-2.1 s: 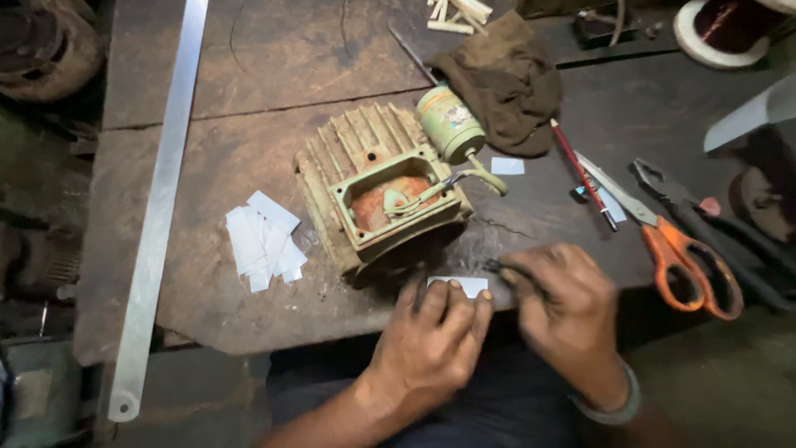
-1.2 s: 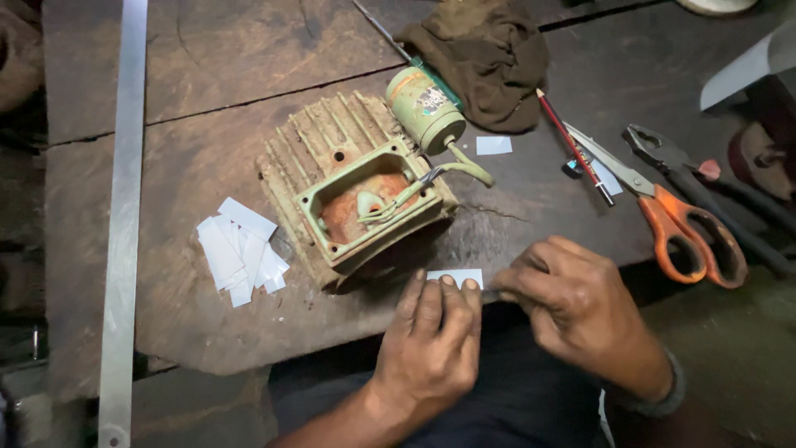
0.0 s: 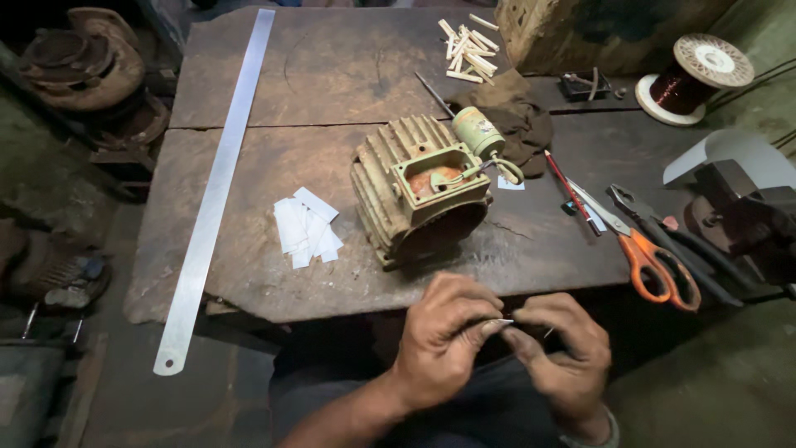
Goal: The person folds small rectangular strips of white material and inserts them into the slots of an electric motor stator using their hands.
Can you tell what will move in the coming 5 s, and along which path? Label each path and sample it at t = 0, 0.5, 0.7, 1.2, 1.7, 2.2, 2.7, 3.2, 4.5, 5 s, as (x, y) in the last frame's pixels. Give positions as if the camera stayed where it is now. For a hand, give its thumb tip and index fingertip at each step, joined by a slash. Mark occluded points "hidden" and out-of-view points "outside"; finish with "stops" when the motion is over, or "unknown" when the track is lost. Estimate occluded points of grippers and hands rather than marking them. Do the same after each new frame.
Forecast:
small white insulation strip: (500, 322) (463, 269) (469, 273) (473, 272) (472, 270) (473, 266) (473, 267) (478, 268) (497, 419) (483, 413)
short blue hacksaw blade: (501, 280) (493, 275) (532, 266) (499, 270) (499, 265) (500, 267) (502, 281) (504, 284) (538, 263) (538, 263)
left hand: (492, 323)/(493, 314) (444, 304)/(444, 279) (478, 320)/(475, 285) (500, 310)/(483, 273) (488, 311)/(493, 271) (485, 289)/(487, 267) (487, 287)/(489, 266) (491, 293)/(493, 268) (495, 429)/(493, 401) (496, 428)/(485, 398)
right hand: (508, 332)/(523, 313) (484, 280)/(490, 256) (531, 274)/(531, 251) (520, 277)/(510, 262) (520, 266)/(507, 246) (521, 273)/(511, 255) (529, 289)/(512, 263) (530, 286)/(515, 268) (501, 440)/(504, 421) (488, 425)/(495, 406)

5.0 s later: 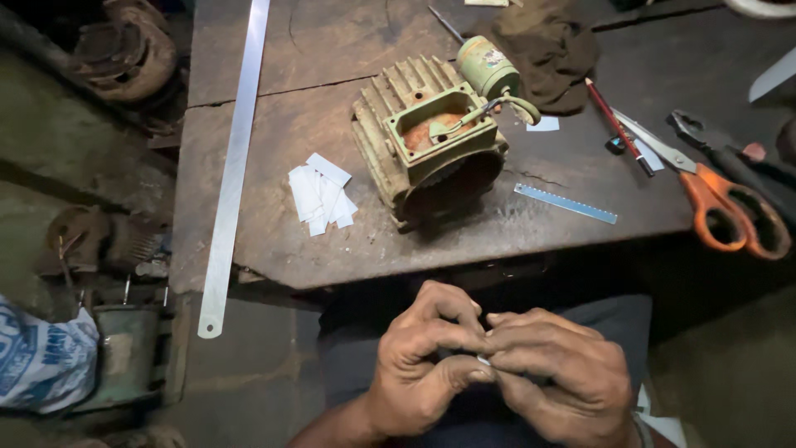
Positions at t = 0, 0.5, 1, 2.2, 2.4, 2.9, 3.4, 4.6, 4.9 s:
small white insulation strip: (484, 361) (471, 298) (428, 213) hidden hidden hidden hidden hidden hidden
left hand: (495, 376)/(485, 346) (456, 288)/(454, 287) (431, 243)/(417, 218) (461, 235)/(413, 214) (459, 234)/(412, 207) (455, 236)/(413, 223) (456, 224)/(420, 216) (454, 240)/(412, 226) (453, 229)/(416, 214)
right hand: (492, 373)/(497, 354) (463, 308)/(469, 276) (431, 224)/(435, 206) (421, 222)/(443, 231) (419, 219)/(439, 229) (421, 226)/(430, 230) (420, 222)/(431, 228) (418, 229)/(430, 228) (418, 229)/(428, 231)

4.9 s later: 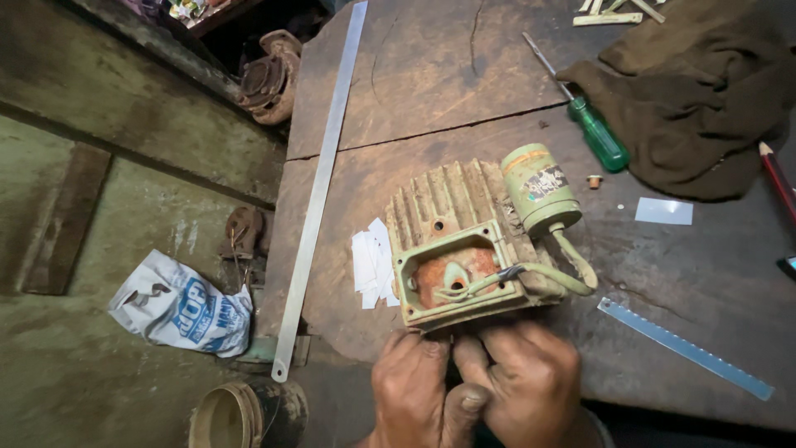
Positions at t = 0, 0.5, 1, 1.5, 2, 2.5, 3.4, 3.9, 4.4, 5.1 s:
left hand: (482, 394)/(459, 325) (488, 390)/(456, 319) (493, 395)/(455, 323) (495, 379)/(453, 312) (487, 369)/(449, 343) (479, 390)/(440, 338) (423, 382)/(392, 287) (424, 347)/(393, 282) (438, 313)/(394, 276) (438, 305)/(393, 278)
right hand: (465, 335)/(478, 339) (462, 338)/(468, 326) (464, 339)/(473, 339) (468, 340)/(469, 333) (469, 334)/(482, 345) (458, 330)/(491, 353) (447, 322)/(468, 332) (453, 326)/(483, 342) (467, 325)/(490, 336) (466, 320)/(489, 337)

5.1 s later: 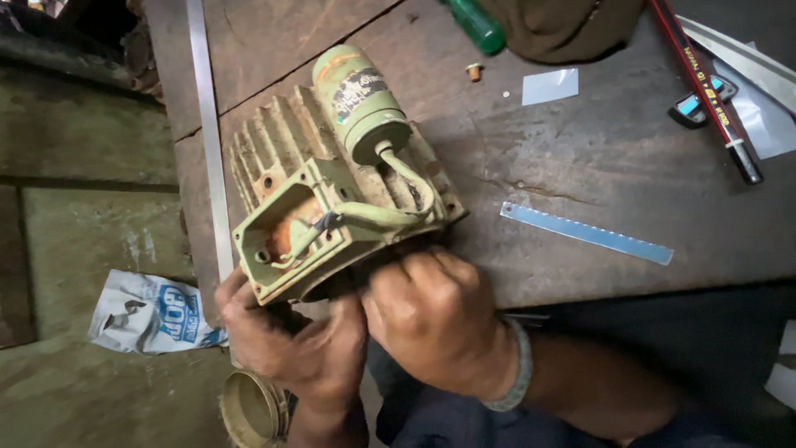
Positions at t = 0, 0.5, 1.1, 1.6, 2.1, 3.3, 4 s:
small white insulation strip: hidden hidden hidden (382, 283) (395, 273) (400, 263) (398, 267)
left hand: (342, 277)/(269, 273) (337, 273)/(273, 273) (341, 271)/(266, 271) (329, 306)/(263, 279) (185, 201)/(250, 147) (200, 203)/(247, 171) (257, 258)/(236, 236)
right hand: (372, 285)/(394, 297) (374, 278)/(383, 289) (365, 283)/(387, 292) (382, 312)/(383, 297) (393, 301)/(387, 283) stops

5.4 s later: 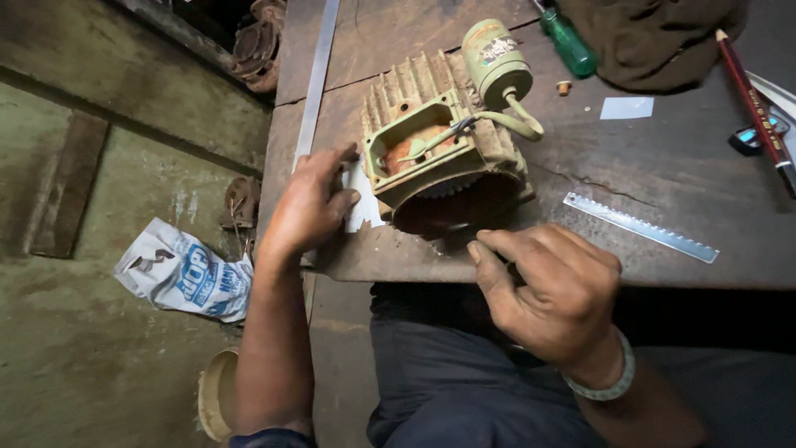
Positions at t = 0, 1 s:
left hand: (351, 200)/(352, 148) (347, 326)/(345, 305)
right hand: (476, 245)/(489, 233) (447, 337)/(449, 307)

